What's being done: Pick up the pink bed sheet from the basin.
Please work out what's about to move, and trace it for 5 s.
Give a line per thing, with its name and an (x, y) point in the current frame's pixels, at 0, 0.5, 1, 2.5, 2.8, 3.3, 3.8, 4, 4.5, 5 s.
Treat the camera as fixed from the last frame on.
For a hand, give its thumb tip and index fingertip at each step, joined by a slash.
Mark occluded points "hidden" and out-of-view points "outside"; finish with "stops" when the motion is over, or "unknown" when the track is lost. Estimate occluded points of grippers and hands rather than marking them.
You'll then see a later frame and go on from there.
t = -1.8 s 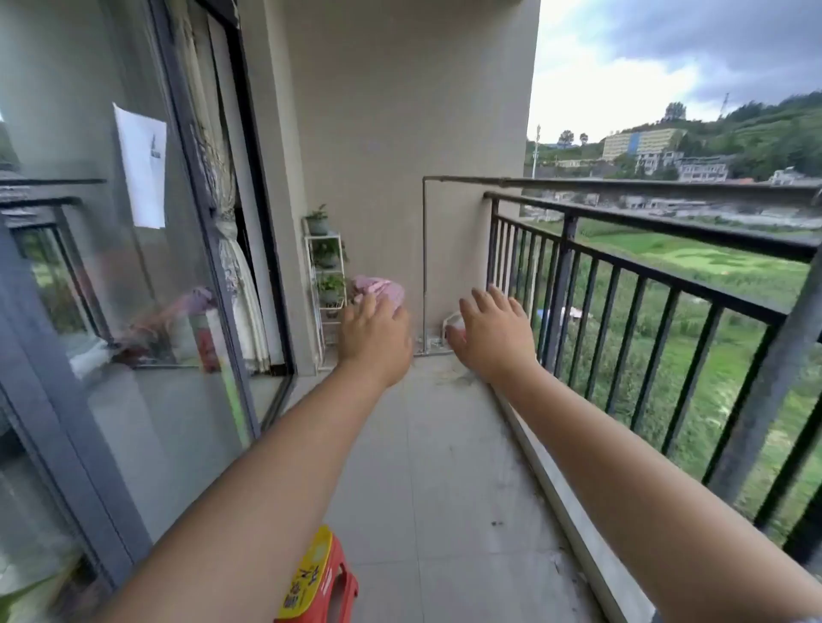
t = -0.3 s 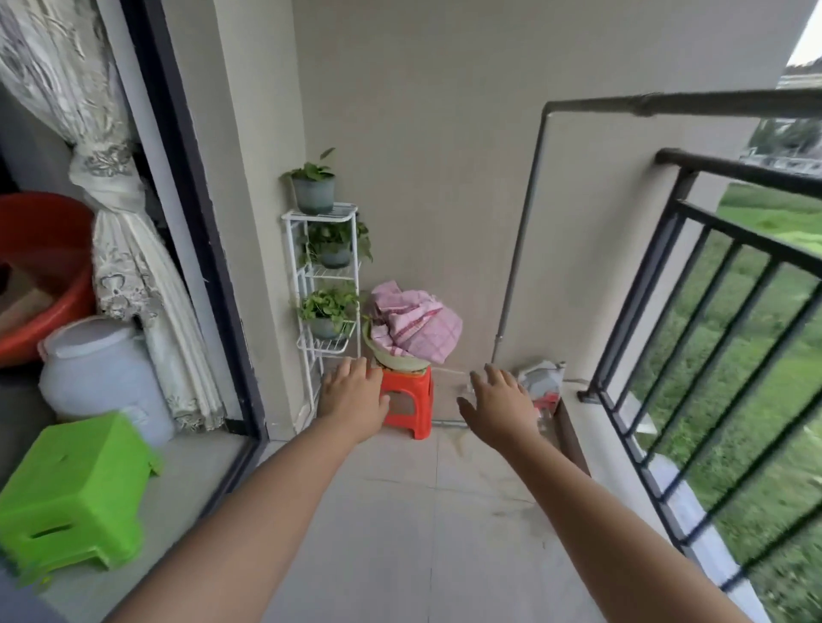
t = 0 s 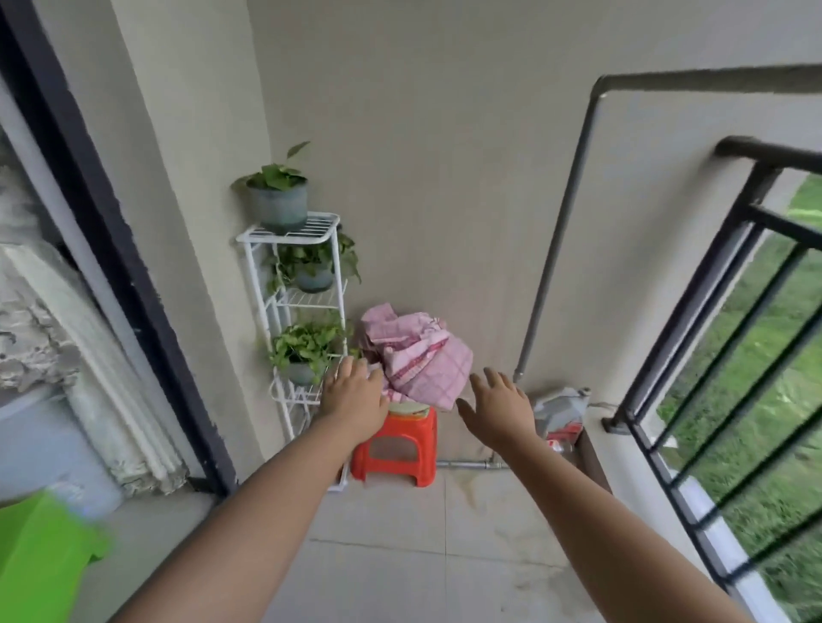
pink patterned bed sheet: (417, 356) (417, 356) (414, 345) (437, 242) (430, 265) (399, 326) (402, 355) (400, 353) (402, 340) (414, 298)
left hand: (387, 388)/(377, 365) (404, 316)/(398, 310) (413, 325)/(409, 319) (444, 212)/(451, 212) (438, 227)/(439, 228) (399, 305)/(381, 310) (404, 349)/(403, 349) (399, 333)/(405, 332) (389, 352)/(405, 344) (417, 257)/(414, 265)
right hand: (459, 397)/(472, 374) (443, 321)/(451, 316) (431, 342)/(457, 347) (470, 222)/(479, 220) (468, 258)/(479, 269) (429, 321)/(432, 329) (411, 373)/(410, 366) (419, 372)/(424, 372) (429, 352)/(427, 359) (412, 318)/(428, 340)

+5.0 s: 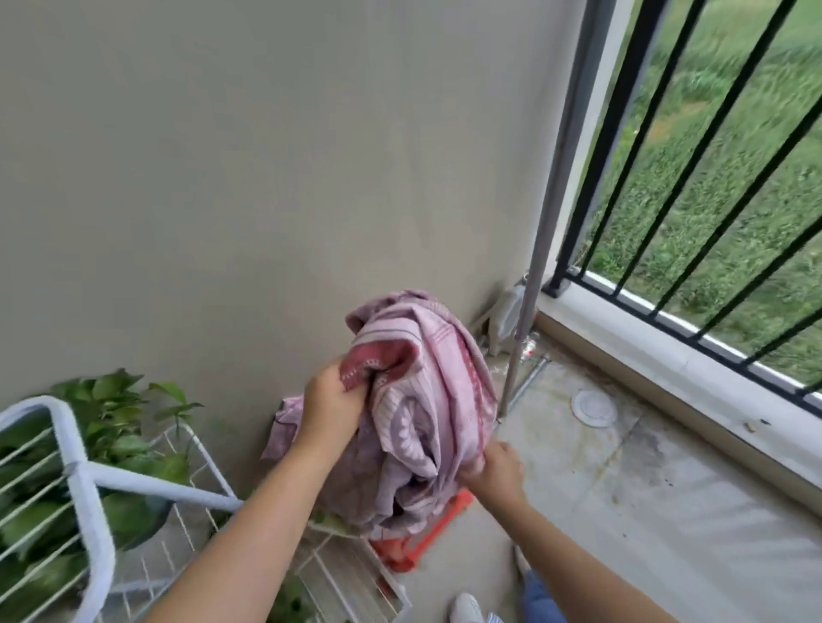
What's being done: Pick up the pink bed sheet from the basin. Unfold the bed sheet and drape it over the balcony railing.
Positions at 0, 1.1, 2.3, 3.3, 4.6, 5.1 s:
pink patterned bed sheet: (405, 417) hidden outside outside outside outside

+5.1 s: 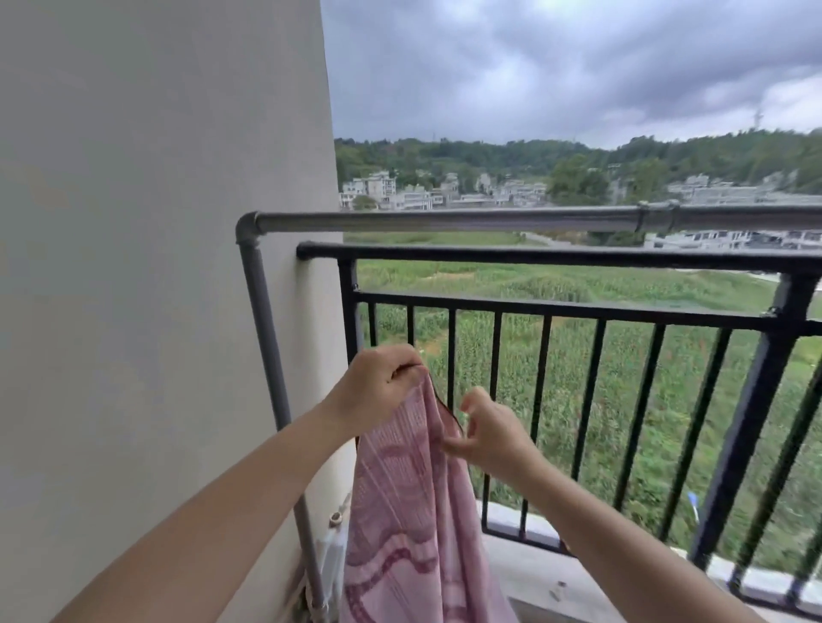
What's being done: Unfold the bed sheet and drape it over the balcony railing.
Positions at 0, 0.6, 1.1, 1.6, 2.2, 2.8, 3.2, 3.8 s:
pink patterned bed sheet: (411, 520) (460, 517) (418, 325) (414, 162) (404, 276) (391, 300) (404, 181) (406, 303)
left hand: (421, 365)/(419, 376) (357, 443)/(352, 453) (278, 224)/(247, 166) (303, 71)/outside (358, 207)/(349, 206) (235, 185)/(247, 184) (317, 88)/(296, 41) (320, 207)/(304, 205)
right hand: (435, 439)/(447, 409) (560, 346)/(546, 365) (527, 242)/(577, 95) (544, 59)/outside (431, 212)/(456, 219) (471, 176)/(489, 195) (485, 33)/(497, 28) (404, 192)/(415, 208)

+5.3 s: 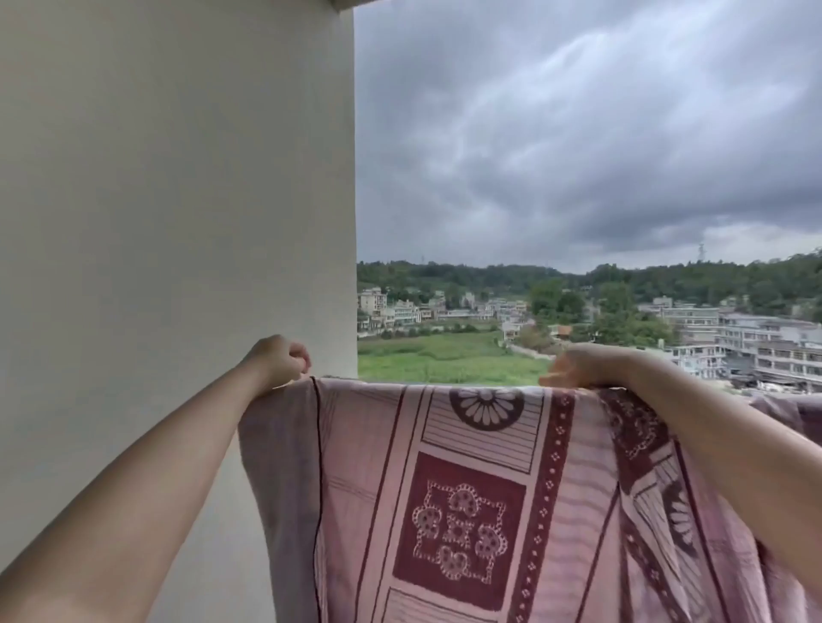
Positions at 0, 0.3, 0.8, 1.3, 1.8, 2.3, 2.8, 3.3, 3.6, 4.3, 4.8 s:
pink patterned bed sheet: (514, 507) (519, 544) (479, 542) (506, 554) (660, 565) (729, 470) outside outside outside outside outside
left hand: (299, 367)/(309, 372) (322, 399)/(313, 394) (192, 428)/(180, 404) (537, 435)/(528, 375) (718, 409)/(692, 383) (759, 353)/(716, 326) outside outside outside outside outside
right hand: (543, 381)/(559, 400) (482, 411)/(517, 415) (492, 409)/(494, 374) (793, 500)/outside outside outside outside outside outside outside outside

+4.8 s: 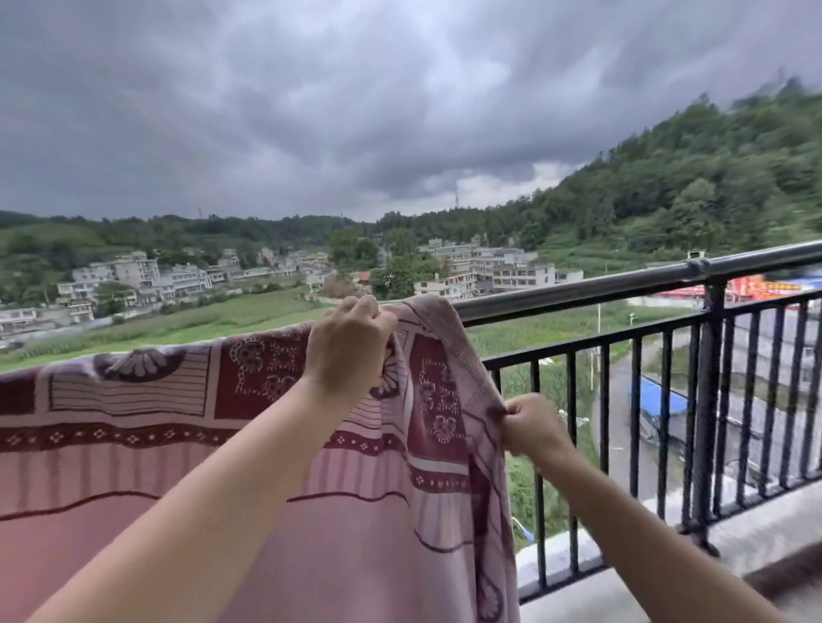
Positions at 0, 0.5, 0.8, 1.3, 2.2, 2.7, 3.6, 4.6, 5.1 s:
pink patterned bed sheet: (308, 495) (431, 340) (460, 388) (500, 383) (593, 281) (661, 342) (698, 303) (759, 332) (773, 283)
left hand: (361, 344)/(376, 339) (435, 208)/(401, 184) (480, 264)/(477, 254) (563, 345)/(549, 305) (644, 186)/(614, 197) (679, 241)/(657, 246) (677, 224)/(689, 212) (770, 294)/(759, 274) (774, 174)/(756, 178)
right hand: (487, 421)/(498, 443) (539, 174)/(568, 95) (522, 283)/(512, 277) (632, 325)/(635, 344) (680, 128)/(672, 130) (726, 239)/(719, 246) (789, 173)/(789, 165) (807, 293)/outside (808, 159)/(794, 166)

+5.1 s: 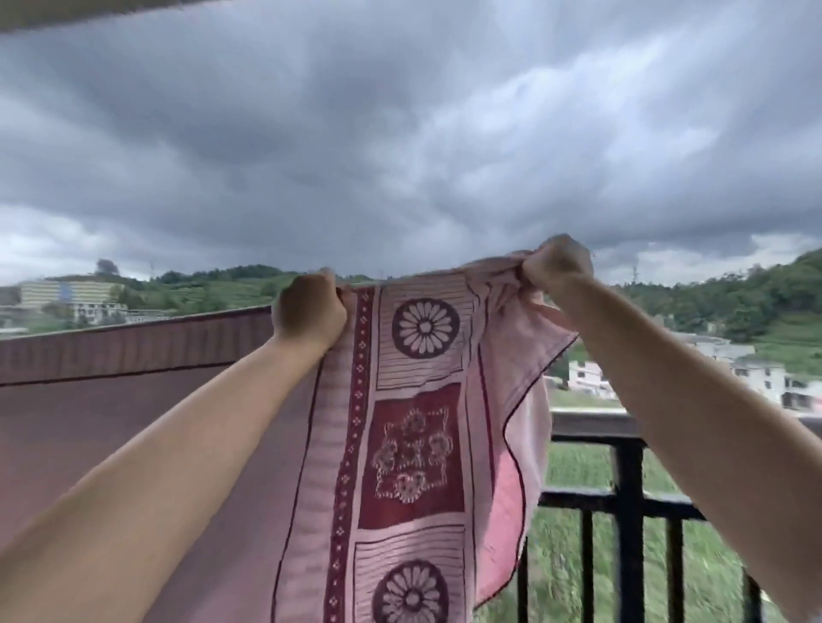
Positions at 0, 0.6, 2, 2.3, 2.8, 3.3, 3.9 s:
pink patterned bed sheet: (308, 462) (361, 528) (374, 548) (343, 541) (350, 539) (376, 422) (665, 550)
left hand: (320, 284)/(323, 288) (424, 373)/(406, 381) (410, 312)/(377, 326) (487, 421)/(404, 408) (355, 382)/(379, 395) (436, 268)/(429, 280) (656, 359)/(649, 358)
right hand: (523, 259)/(524, 268) (543, 411)/(533, 397) (500, 402)/(528, 411) (481, 310)/(494, 333) (478, 387)/(419, 339) (508, 258)/(490, 251) (695, 403)/(655, 401)

